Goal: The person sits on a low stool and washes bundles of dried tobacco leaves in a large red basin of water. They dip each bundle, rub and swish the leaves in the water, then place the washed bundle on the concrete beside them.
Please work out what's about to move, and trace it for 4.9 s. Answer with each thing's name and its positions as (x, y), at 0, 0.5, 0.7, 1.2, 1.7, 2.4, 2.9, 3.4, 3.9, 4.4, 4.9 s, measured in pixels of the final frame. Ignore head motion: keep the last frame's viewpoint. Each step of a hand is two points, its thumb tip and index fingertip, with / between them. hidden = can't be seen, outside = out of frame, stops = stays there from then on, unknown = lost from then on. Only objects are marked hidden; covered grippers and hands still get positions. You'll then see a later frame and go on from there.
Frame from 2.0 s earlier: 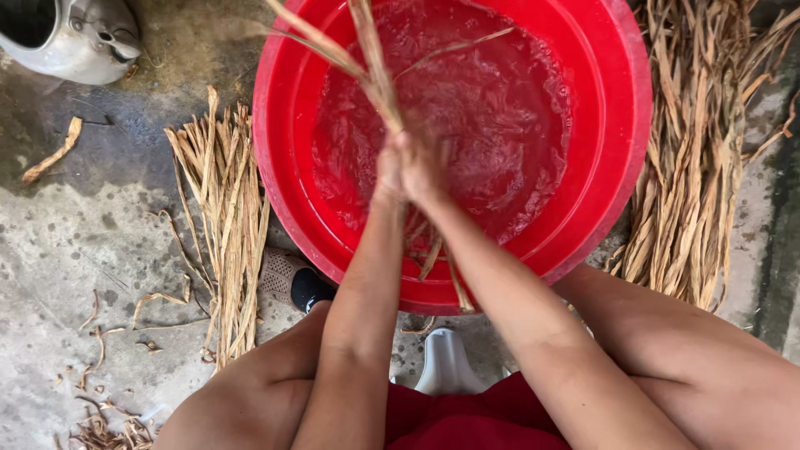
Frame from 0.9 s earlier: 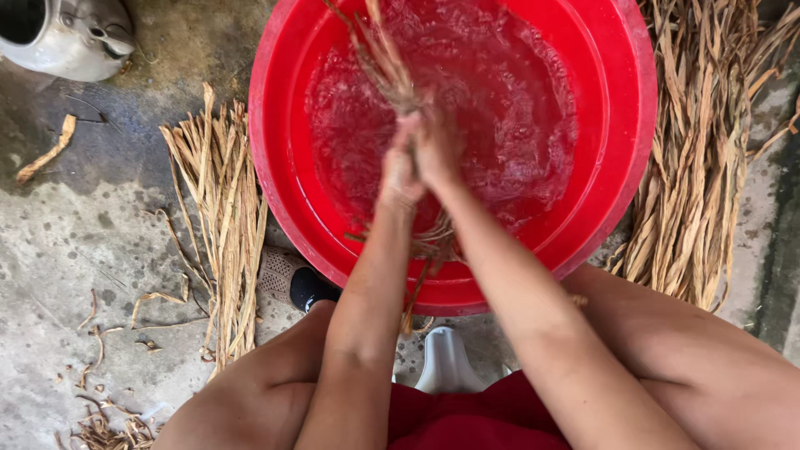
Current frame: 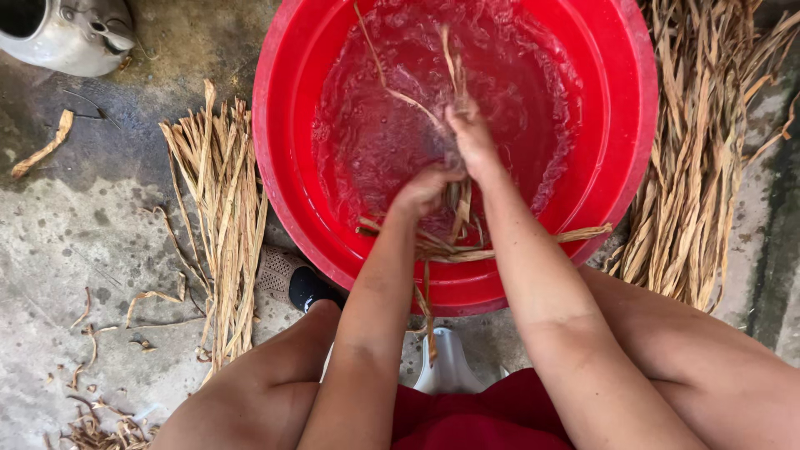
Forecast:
bundle of dried tobacco leaves: (460, 188) (441, 191) (424, 201) (444, 149) (385, 140) (429, 117) (435, 124) (424, 146) (393, 120) (398, 111) (423, 137)
left hand: (467, 154)/(468, 151) (419, 120)/(443, 118) (374, 131)/(405, 114) (444, 66)/(455, 64) (354, 128)/(399, 107) (414, 114)/(441, 116) (431, 104)/(415, 94) (423, 151)/(428, 157) (385, 125)/(421, 130) (411, 125)/(433, 118) (433, 154)/(411, 154)
right hand: (447, 93)/(445, 90) (427, 94)/(428, 111) (366, 134)/(373, 115) (520, 56)/(489, 55) (373, 142)/(390, 114) (437, 87)/(447, 69) (471, 80)/(474, 79) (467, 100)/(465, 130) (401, 129)/(391, 120) (407, 119)/(393, 124) (443, 158)/(457, 154)

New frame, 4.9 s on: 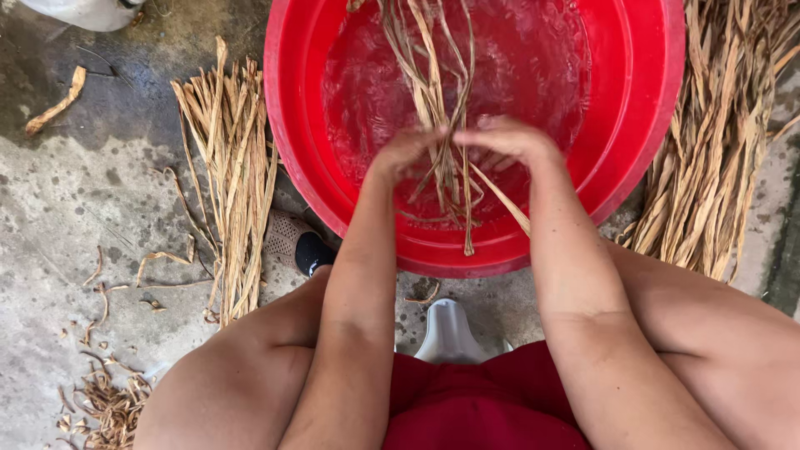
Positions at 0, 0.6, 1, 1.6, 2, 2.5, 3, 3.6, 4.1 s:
bundle of dried tobacco leaves: (435, 106) (430, 100) (448, 95) (437, 101) (446, 103) (454, 109) (446, 112) (459, 112) (462, 112)
left hand: (445, 124)/(422, 125) (438, 107)/(450, 117) (437, 107)/(458, 106) (431, 109)/(430, 105) (450, 148)/(448, 144) (469, 156)/(456, 151) (459, 133)/(452, 130) (478, 163)/(474, 157) (472, 149)/(466, 149)
right hand: (455, 127)/(469, 125) (422, 108)/(416, 116) (454, 79)/(446, 90) (477, 97)/(473, 94) (513, 112)/(515, 106) (499, 133)/(504, 128) (495, 82)/(494, 73) (488, 127)/(489, 112) (480, 164)/(488, 163)

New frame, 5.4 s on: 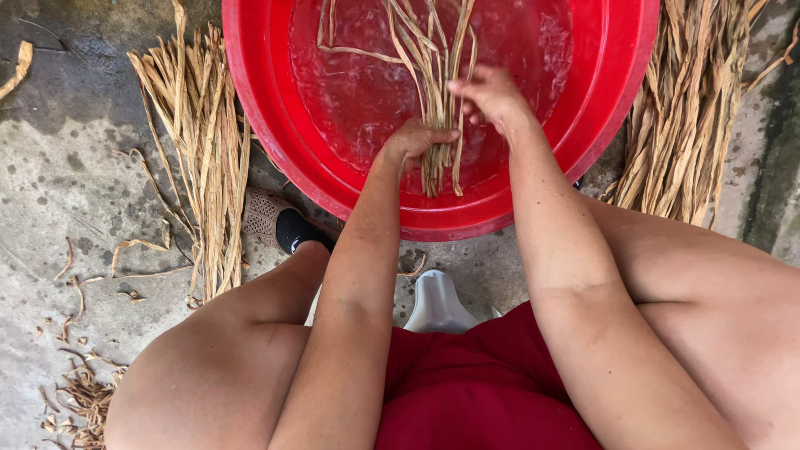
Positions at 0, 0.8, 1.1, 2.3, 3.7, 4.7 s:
bundle of dried tobacco leaves: (435, 81) (439, 80) (440, 89) (428, 42) (452, 42) (431, 90)
left hand: (459, 134)/(456, 133) (446, 123)/(441, 125) (449, 150)/(444, 146) (473, 136)/(467, 129) (469, 139)/(468, 148) (366, 39)/(373, 32)
right hand: (451, 86)/(456, 77) (458, 117)/(459, 107) (454, 147)/(452, 138) (465, 89)/(463, 93) (436, 96)/(439, 93) (565, 155)/(546, 128)

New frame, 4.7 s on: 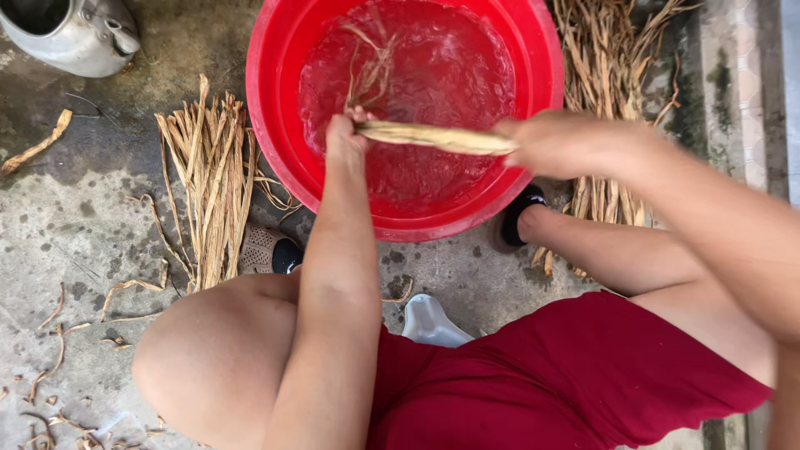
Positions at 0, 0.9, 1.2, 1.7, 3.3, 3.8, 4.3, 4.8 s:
bundle of dried tobacco leaves: (406, 132) (409, 66) (386, 110) (414, 122) (616, 145) hidden hidden hidden
left hand: (351, 105)/(357, 99) (415, 141)/(416, 153) (414, 143)/(416, 162) (404, 92)/(410, 98) unknown
right hand: (516, 162)/(500, 147) (434, 141)/(432, 137) (451, 167)/(451, 167) (510, 177)/(519, 178) (608, 219)/(647, 205) unknown

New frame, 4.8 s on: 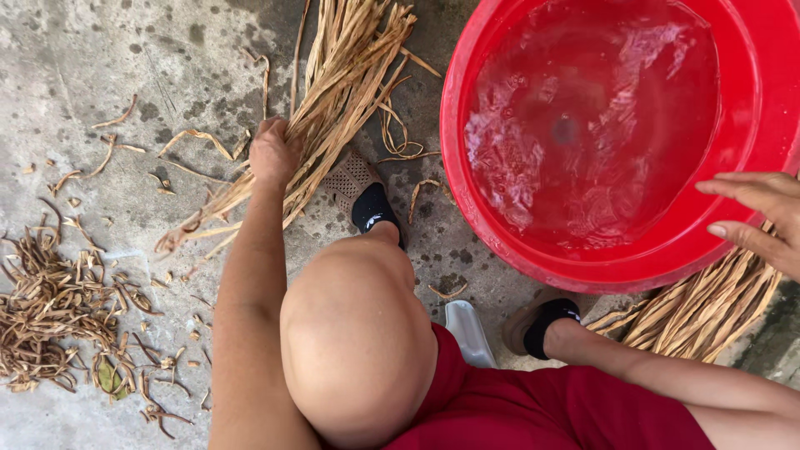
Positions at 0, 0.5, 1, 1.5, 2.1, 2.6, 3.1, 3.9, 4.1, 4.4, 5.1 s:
bundle of dried tobacco leaves: (300, 125) (280, 96) (243, 57) (220, 47) (624, 158) (644, 40) (590, 99) (512, 109) (529, 109) (505, 108) (529, 117)
left hand: (300, 137)/(290, 131) (279, 124)/(269, 112) (266, 107)/(257, 80) (251, 95)/(238, 66) (606, 221)/(659, 174) (332, 20)/outside (524, 63)/(517, 47) (546, 190)/(519, 182) (557, 163)/(562, 178) (517, 138)/(533, 140) (537, 136)/(535, 146)
right hand: (710, 227)/(704, 183) (697, 221)/(694, 181) (697, 223)/(691, 178) (685, 211)/(695, 148) (634, 218)/(774, 87) outside (599, 156)/(628, 131) (515, 167)/(528, 148) (533, 155)/(523, 149) (507, 162)/(529, 134) (560, 143)/(534, 146)

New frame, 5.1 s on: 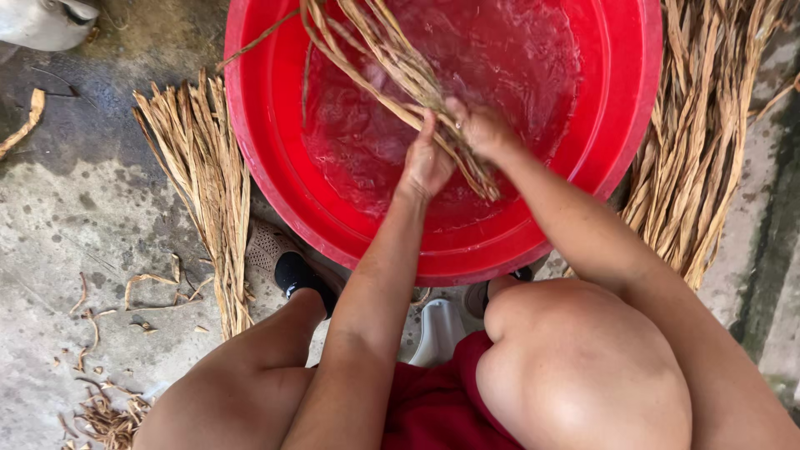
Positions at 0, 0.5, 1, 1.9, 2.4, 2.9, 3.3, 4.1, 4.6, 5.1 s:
bundle of dried tobacco leaves: (412, 87) (383, 94) (390, 86) (395, 105) (400, 98) (464, 115) (402, 118) (442, 125) (445, 152) (421, 150)
left hand: (425, 106)/(443, 105) (410, 113)/(446, 108) (412, 103)/(439, 110) (404, 112)/(434, 99) (436, 113)/(456, 112) (512, 171)/(505, 150) (397, 103)/(422, 93) (459, 107)/(467, 107) (413, 89)/(430, 93) (397, 99)/(428, 95)
right hand: (451, 100)/(439, 108) (427, 135)/(425, 126) (434, 136)/(433, 149) (395, 138)/(400, 119) (420, 117)/(428, 106) (449, 96)/(458, 99) (396, 136)/(397, 93) (462, 73)/(457, 93) (424, 102)/(425, 116) (418, 119)/(414, 83)

